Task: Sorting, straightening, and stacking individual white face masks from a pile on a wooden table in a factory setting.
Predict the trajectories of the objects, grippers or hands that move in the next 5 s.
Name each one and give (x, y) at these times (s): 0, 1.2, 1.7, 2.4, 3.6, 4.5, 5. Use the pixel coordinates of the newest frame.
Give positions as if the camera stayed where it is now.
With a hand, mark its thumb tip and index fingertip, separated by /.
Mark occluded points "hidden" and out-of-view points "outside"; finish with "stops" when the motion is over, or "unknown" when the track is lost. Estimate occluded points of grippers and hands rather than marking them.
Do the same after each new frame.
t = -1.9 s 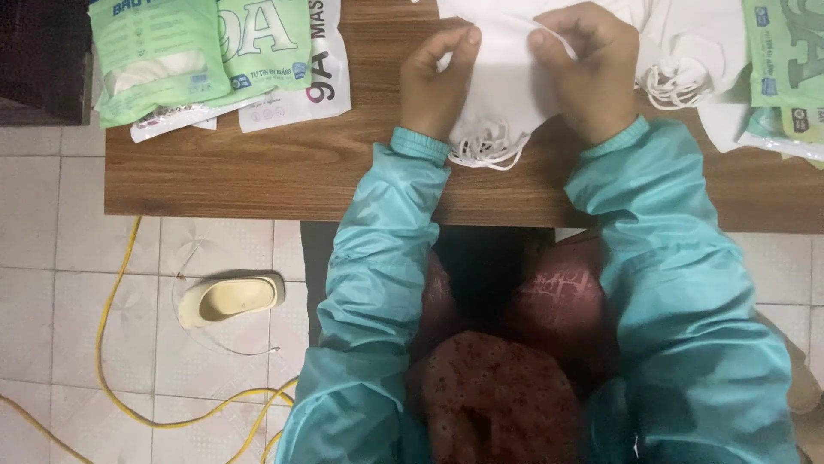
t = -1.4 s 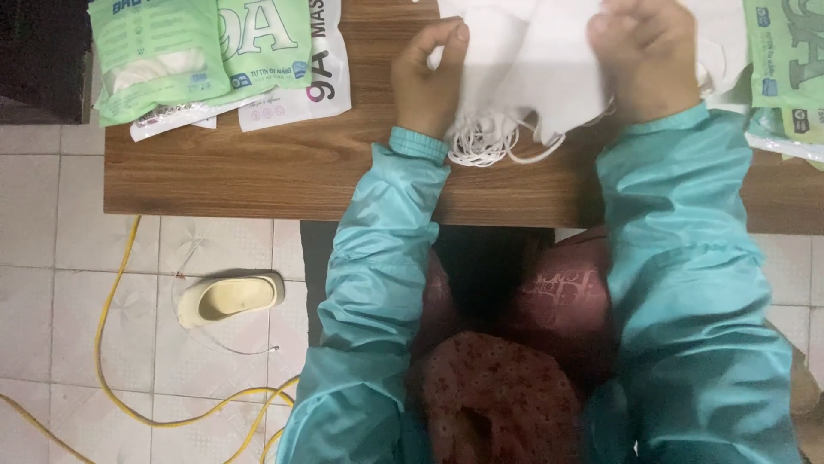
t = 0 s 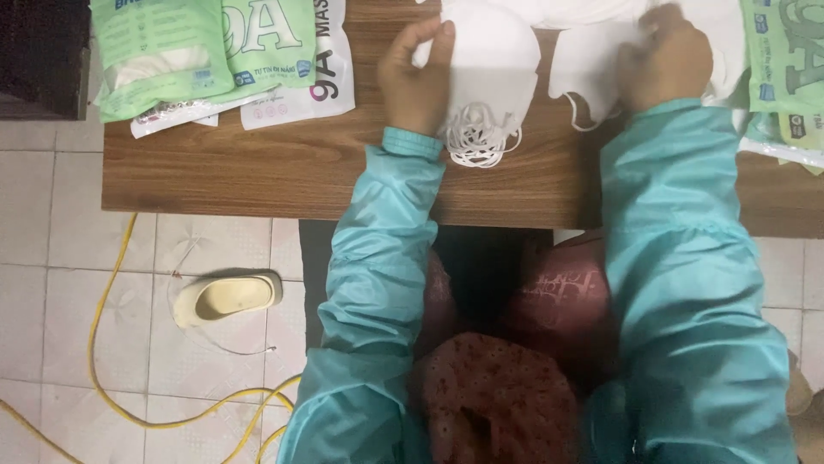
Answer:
stack of white face masks: (487, 71) (504, 104) (492, 72) (476, 72) (508, 101) (504, 79) (497, 95)
white face mask: (590, 58) hidden (572, 109) (572, 109) (572, 109) (588, 91) (531, 67)
left hand: (447, 32)/(445, 28) (514, 59)/(512, 48) (454, 32)/(447, 20) (431, 26)/(425, 19) (505, 59)/(499, 52) (473, 48)/(469, 54) (490, 49)/(486, 32)
right hand: (641, 47)/(649, 24) (525, 46)/(533, 44) (601, 28)/(606, 7) (615, 87)/(623, 63) (535, 49)/(543, 38) (625, 60)/(620, 37) (566, 48)/(575, 36)

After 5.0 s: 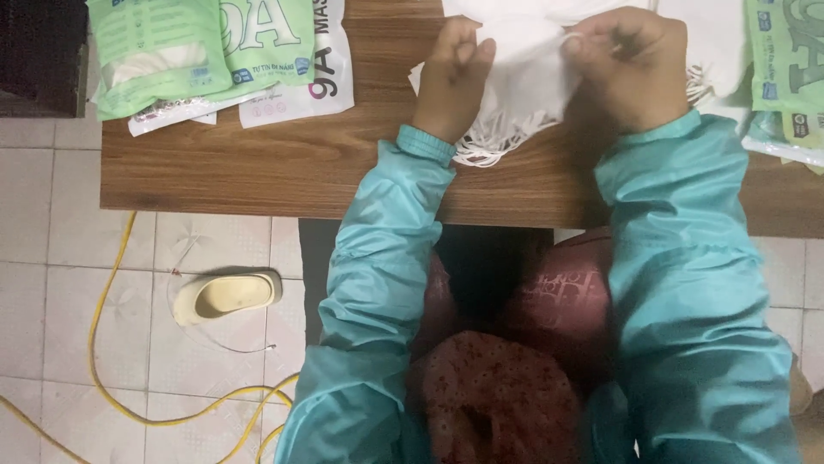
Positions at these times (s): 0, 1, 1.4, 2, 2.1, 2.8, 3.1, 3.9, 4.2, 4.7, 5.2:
stack of white face masks: (496, 93) (507, 89) (429, 34) (449, 41) (452, 41) (454, 51) (449, 50) (469, 57) (463, 57) (460, 64) (454, 57)
pile of white face masks: hidden hidden (472, 114) (543, 58) (542, 61) (547, 75) stops
white face mask: hidden hidden hidden hidden hidden (556, 46) (557, 38) (474, 44) hidden hidden hidden
white face mask: hidden hidden hidden hidden hidden hidden hidden hidden hidden (562, 45) (563, 25)
left hand: (489, 47)/(485, 29) (507, 66)/outside (376, 20)/outside (397, 21)/outside (399, 21)/(397, 1) (416, 29)/(411, 2) (413, 26)/(410, 0) (433, 28)/(428, 3) (419, 34)/outside (425, 40)/(440, 20) (423, 27)/(428, 9)
right hand: (565, 45)/(575, 34) (544, 49)/(560, 45) (488, 78)/(486, 58) (525, 94)/(533, 72) (543, 69)/(556, 74) (569, 56)/outside (611, 7)/outside (573, 30)/(584, 14) (560, 72)/(602, 13) (582, 41)/(616, 10) (621, 9)/outside

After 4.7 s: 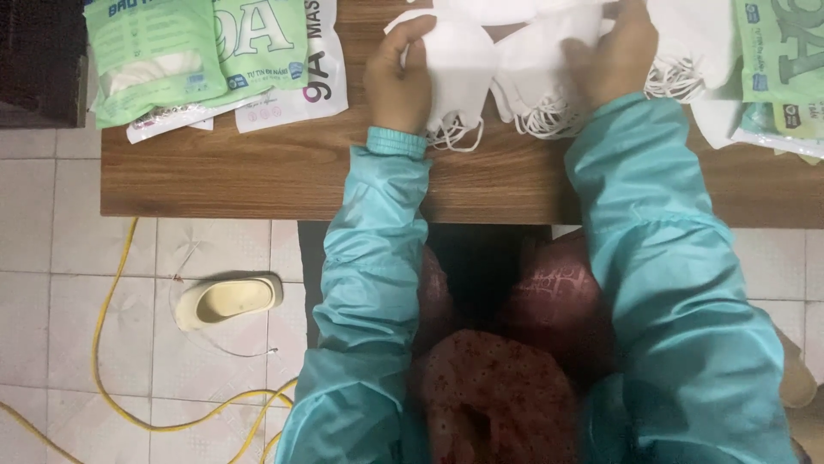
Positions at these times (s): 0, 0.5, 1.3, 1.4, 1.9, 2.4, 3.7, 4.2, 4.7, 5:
stack of white face masks: (453, 67) (447, 61) (461, 57) (459, 58) (460, 58) (451, 59) (457, 66) (455, 75) (467, 89) (467, 73)
white face mask: (556, 45) (553, 25) (464, 45) hidden hidden hidden hidden hidden hidden hidden
white face mask: hidden hidden hidden hidden hidden hidden (529, 58) (532, 48) (481, 67) (473, 54)
left hand: (419, 45)/(432, 25) (416, 32)/(421, 15) (407, 34)/outside (414, 34)/(421, 12) (414, 33)/(421, 16) (406, 34)/(412, 15) (419, 41)/(422, 13) (415, 48)/(419, 34) (463, 35)/(457, 33) (433, 43)/(431, 29)
right hand: (575, 40)/(608, 8) (610, 7)/outside (559, 70)/(593, 9) (559, 71)/(593, 11) (567, 70)/(567, 39) (568, 74)/(567, 34) (550, 67)/(554, 47) (584, 45)/(574, 25) (518, 63)/(516, 48) (530, 45)/(531, 46)

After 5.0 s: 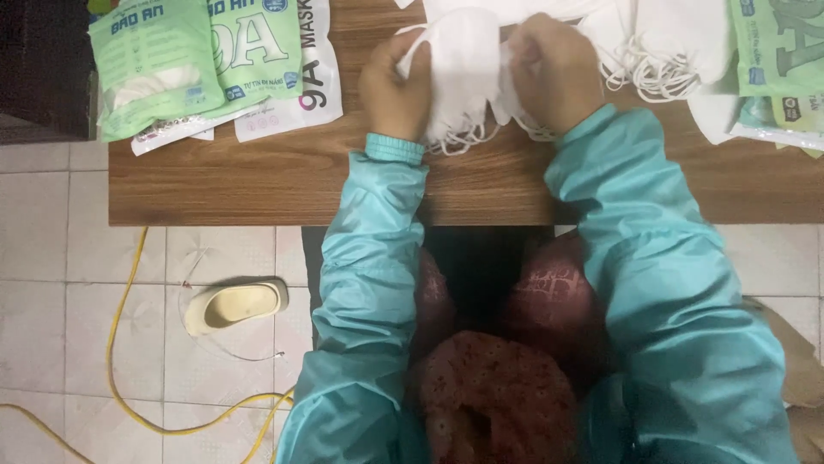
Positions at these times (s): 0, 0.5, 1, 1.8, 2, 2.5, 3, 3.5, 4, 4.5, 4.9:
stack of white face masks: (458, 77) (450, 71) (446, 77) (446, 72) (449, 72) (449, 72) (456, 93) (447, 88) (444, 89) (440, 81) (451, 97)
white face mask: hidden (520, 64) (522, 44) (449, 55) hidden hidden hidden hidden hidden hidden hidden
white face mask: hidden hidden hidden hidden (520, 68) (524, 42) (463, 75) (450, 72) hidden hidden hidden
white face mask: hidden hidden hidden hidden hidden hidden hidden hidden (530, 64) (556, 41) (491, 65)
left hand: (424, 50)/(422, 36) (414, 49)/(411, 32) (412, 50)/(416, 35) (406, 47)/(401, 31) (411, 48)/(406, 34) (411, 50)/(417, 35) (450, 50)/(438, 44) (416, 52)/(414, 43) (406, 56)/(408, 48) (401, 46)/(403, 35) (434, 43)/(451, 28)
right hand: (519, 47)/(520, 48) (545, 77)/(543, 60) (559, 51)/(557, 29) (545, 75)/(550, 56) (552, 74)/(552, 55) (573, 37)/(570, 19) (496, 80)/(492, 59) (554, 74)/(568, 37) (563, 74)/(565, 46) (605, 28)/(612, 21) (545, 45)/(546, 16)

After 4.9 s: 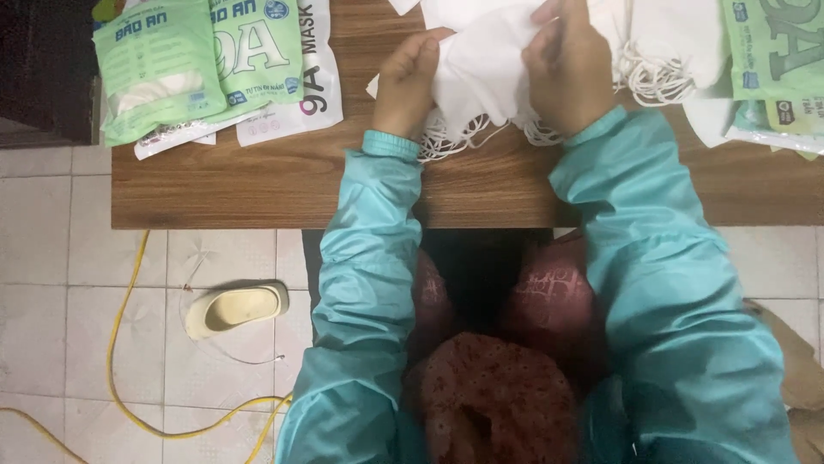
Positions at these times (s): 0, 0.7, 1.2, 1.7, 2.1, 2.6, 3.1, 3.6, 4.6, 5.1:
stack of white face masks: (448, 97) (454, 94) (456, 105) (460, 100) (440, 75) (442, 75) (441, 79) (450, 81) (451, 82) (444, 83)
white face mask: (487, 64) (479, 64) (481, 99) (492, 78) (443, 58) hidden hidden hidden hidden hidden
white face mask: hidden hidden hidden hidden hidden (538, 65) (531, 30) (479, 53) (452, 63) hidden
left hand: (431, 44)/(447, 30) (437, 59)/(441, 22) (455, 56)/(457, 32) (463, 77)/(476, 44) (405, 59)/(409, 30) (409, 57)/(416, 33) (416, 43)/(415, 34) (436, 42)/(425, 33) (415, 58)/(418, 35) (413, 51)/(413, 34)
right hand: (539, 45)/(540, 16) (510, 49)/outside (500, 63)/(502, 22) (520, 38)/(513, 25) (543, 85)/(569, 38) (577, 51)/(592, 8) (598, 14)/outside (526, 41)/(522, 20) (550, 85)/(583, 33) (597, 21)/(600, 4)

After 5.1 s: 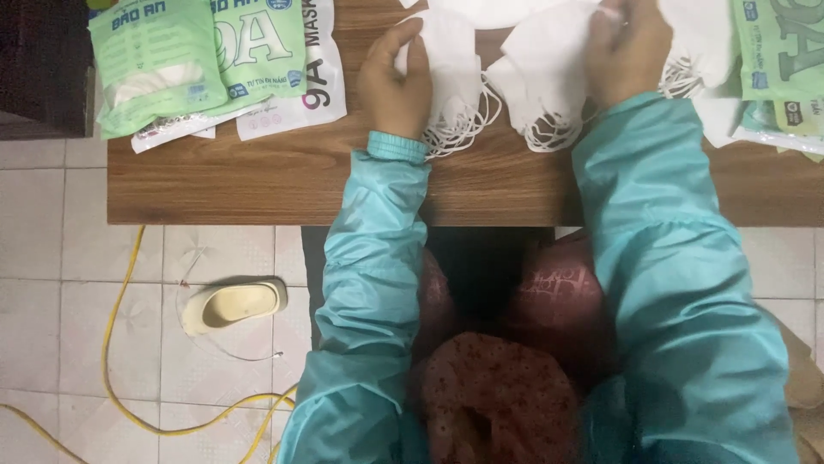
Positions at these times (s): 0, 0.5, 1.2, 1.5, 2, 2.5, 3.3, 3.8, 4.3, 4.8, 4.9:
stack of white face masks: (449, 77) (465, 88) (461, 76) (459, 76) (450, 76) (470, 84) (459, 74) (458, 75) (458, 75) (459, 80) (463, 84)
white face mask: (554, 54) (497, 58) (463, 59) hidden hidden hidden hidden hidden hidden hidden hidden
white face mask: hidden hidden hidden (541, 75) (540, 49) (478, 67) (462, 58) hidden hidden hidden hidden
white face mask: hidden hidden hidden hidden hidden hidden hidden (547, 67) (547, 58) (494, 51) (482, 54)
left hand: (417, 44)/(418, 25) (458, 40)/(444, 27) (423, 50)/(429, 27) (422, 50)/(426, 29) (414, 42)/(414, 23) (442, 54)/(436, 19) (422, 51)/(425, 27) (421, 50)/(426, 28) (419, 50)/(425, 29) (433, 28)/(430, 25) (435, 24)/(439, 29)
right hand: (607, 16)/outside (546, 30)/(546, 24) (552, 85)/(579, 32) (574, 75)/(573, 42) (595, 17)/outside (521, 41)/(519, 40) (559, 88)/(582, 58) (593, 60)/(601, 40) (595, 41)/(607, 29) (538, 44)/(542, 17) (518, 57)/(521, 31)

